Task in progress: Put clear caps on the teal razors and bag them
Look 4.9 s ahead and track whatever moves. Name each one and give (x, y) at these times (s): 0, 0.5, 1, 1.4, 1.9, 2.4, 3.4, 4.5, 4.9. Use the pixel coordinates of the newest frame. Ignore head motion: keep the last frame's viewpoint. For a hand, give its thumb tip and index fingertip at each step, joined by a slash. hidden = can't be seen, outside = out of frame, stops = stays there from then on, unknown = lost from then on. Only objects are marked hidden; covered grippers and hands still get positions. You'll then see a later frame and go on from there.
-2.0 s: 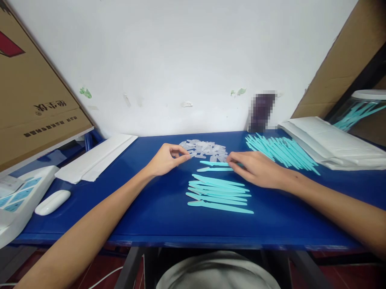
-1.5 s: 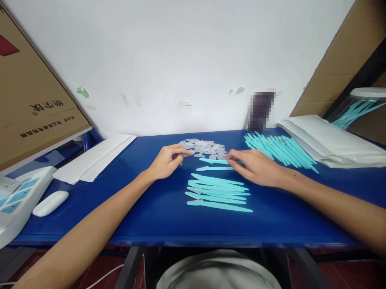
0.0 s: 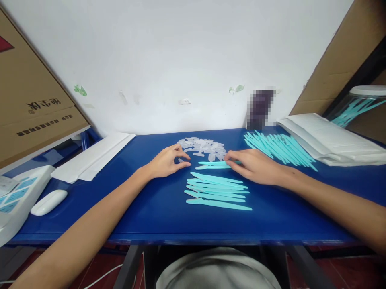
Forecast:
teal razor: hidden hidden hidden hidden hidden (213, 177) (217, 165) stops
clear plastic cap: (188, 163) (187, 162) (193, 166) (196, 166) (200, 168) hidden hidden hidden hidden
clear plastic cap: hidden hidden hidden hidden (199, 154) (190, 158) (190, 156) (192, 163) (195, 164)
left hand: (189, 163)/(191, 160) (184, 163)/(185, 165) (190, 167)/(192, 168) (193, 168)/(194, 170) (194, 158)/(201, 156) (189, 159)/(192, 159) (190, 158)/(193, 160) (196, 151)/(196, 154) (201, 153)/(201, 156)
right hand: (229, 163)/(228, 166) (229, 164)/(226, 165) (229, 166)/(228, 168) (226, 166)/(224, 168) (226, 169)/(224, 171) (225, 184)/(227, 182) (231, 169)/(231, 171) (233, 167)/(232, 172) (228, 170)/(227, 174)

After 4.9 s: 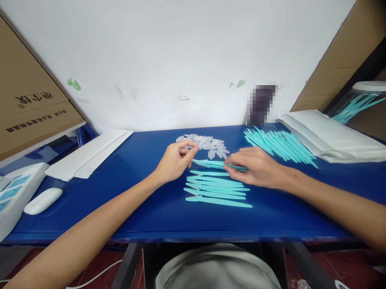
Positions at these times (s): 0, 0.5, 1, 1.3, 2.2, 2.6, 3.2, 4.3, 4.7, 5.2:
teal razor: hidden hidden hidden hidden (215, 179) (215, 179) (215, 179) (215, 179) (216, 179) (215, 170)
teal razor: hidden (214, 174) (214, 174) (215, 173) (220, 150) (220, 148) (220, 150) (216, 161) hidden hidden
clear plastic cap: hidden hidden (184, 151) (186, 156) (191, 148) (193, 149) (194, 150) hidden hidden hidden
clear plastic cap: hidden hidden hidden hidden hidden hidden hidden (196, 148) (191, 151) (187, 145)
left hand: (200, 150)/(200, 153) (188, 150)/(191, 148) (185, 153)/(187, 150) (183, 156)/(188, 155) (190, 146)/(187, 147) (193, 151)/(191, 148) (193, 152)/(192, 151) (193, 153)/(197, 150) (188, 153)/(192, 152) (187, 146)/(188, 148)
right hand: (228, 167)/(227, 171) (228, 167)/(231, 171) (226, 174)/(227, 175) (227, 172)/(228, 176) (232, 149)/(234, 154) (232, 147)/(234, 155) (232, 147)/(236, 155) (226, 184)/(226, 182) (227, 181)/(234, 182) (225, 172)/(232, 176)

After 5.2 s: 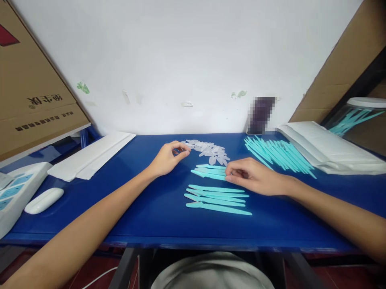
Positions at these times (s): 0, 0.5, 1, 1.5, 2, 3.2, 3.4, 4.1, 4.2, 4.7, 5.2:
teal razor: (217, 189) (217, 189) (217, 189) (217, 189) (217, 189) (225, 160) (222, 164) (221, 168) stops
teal razor: (216, 176) (220, 164) (218, 167) (218, 168) hidden hidden hidden hidden hidden hidden hidden
clear plastic cap: (189, 150) (193, 154) (201, 161) hidden hidden hidden hidden hidden hidden hidden hidden
clear plastic cap: hidden hidden hidden hidden hidden (188, 163) (185, 166) (193, 171) (194, 170) (195, 167) (195, 166)
left hand: (190, 152)/(190, 153) (192, 153)/(189, 153) (200, 160)/(197, 161) (192, 159)/(198, 156) (199, 165)/(212, 158) (191, 167)/(190, 161) (186, 169)/(181, 164) (192, 173)/(189, 172) (193, 172)/(190, 172) (193, 168)/(191, 168) (193, 168)/(191, 168)
right hand: (225, 179)/(232, 183) (230, 167)/(234, 171) (230, 172)/(233, 175) (229, 170)/(231, 173) (224, 196)/(226, 194) (231, 163)/(232, 165) (231, 165)/(230, 166) (228, 171)/(224, 172) stops

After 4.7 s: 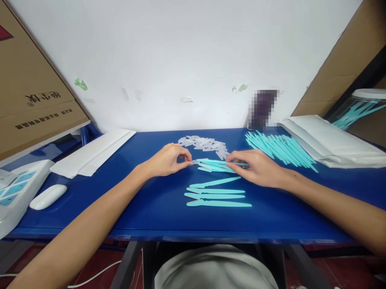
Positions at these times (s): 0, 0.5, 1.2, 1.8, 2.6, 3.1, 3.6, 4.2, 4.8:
teal razor: (215, 182) (215, 182) (215, 182) (216, 183) (221, 158) (221, 152) (218, 154) (220, 163) hidden
clear plastic cap: hidden hidden (180, 145) (176, 152) (192, 152) (194, 147) (195, 148) (201, 161) hidden
left hand: (193, 164)/(191, 164) (193, 164)/(192, 164) (180, 148)/(180, 148) (176, 153)/(174, 155) (188, 155)/(191, 154) (191, 151)/(193, 149) (194, 149)/(191, 147) (194, 153)/(201, 150) (183, 156)/(186, 156)
right hand: (229, 165)/(226, 166) (229, 164)/(226, 165) (229, 172)/(230, 175) (227, 181)/(224, 179) (230, 167)/(235, 170) (231, 156)/(231, 160) (231, 158)/(229, 160) (231, 171)/(232, 174) (231, 193)/(232, 191)

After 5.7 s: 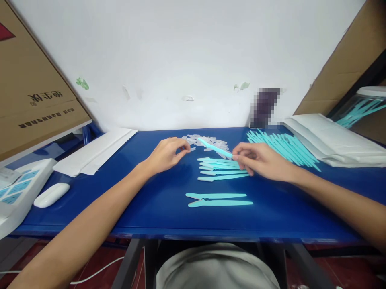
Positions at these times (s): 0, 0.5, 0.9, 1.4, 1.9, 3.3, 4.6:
teal razor: (217, 196) (217, 196) (217, 196) (217, 196) (217, 196) (217, 196) (225, 154)
teal razor: (221, 151) (222, 153) (222, 154) (224, 159) (219, 162) hidden hidden
clear plastic cap: (192, 149) (193, 146) (194, 146) (203, 155) (197, 160) hidden hidden
clear plastic cap: hidden hidden hidden hidden hidden (180, 144) (193, 146)
left hand: (189, 151)/(189, 152) (185, 148)/(188, 152) (186, 147)/(189, 153) (196, 157)/(200, 162) (195, 160)/(196, 161) (179, 146)/(178, 143) (190, 151)/(193, 150)
right hand: (233, 158)/(235, 162) (230, 155)/(232, 161) (232, 156)/(232, 160) (232, 160)/(231, 164) (230, 164)/(230, 168) (230, 186)/(233, 185) (232, 162)/(238, 169)

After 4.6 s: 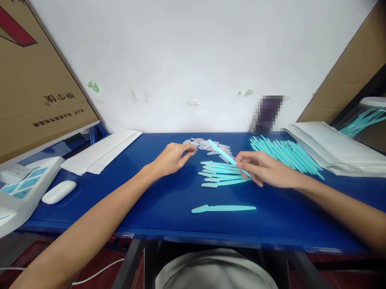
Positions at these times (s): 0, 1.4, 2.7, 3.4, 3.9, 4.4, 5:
teal razor: (224, 208) (224, 208) (228, 214) (228, 160) (226, 162) (225, 161) (226, 166)
teal razor: (229, 158) (222, 165) hidden hidden hidden hidden hidden
clear plastic cap: hidden hidden (191, 156) (200, 149) (201, 151) (203, 154) hidden
left hand: (193, 154)/(196, 153) (199, 157)/(206, 152) (187, 156)/(195, 153) (199, 149)/(195, 149) (200, 150)/(197, 151) (203, 154)/(200, 155) (218, 194)/(220, 163)
right hand: (235, 167)/(241, 173) (235, 176)/(241, 180) (239, 210)/(242, 208) (243, 173)/(249, 176) (241, 173)/(246, 175) (242, 171)/(245, 173) (239, 170)/(241, 170)

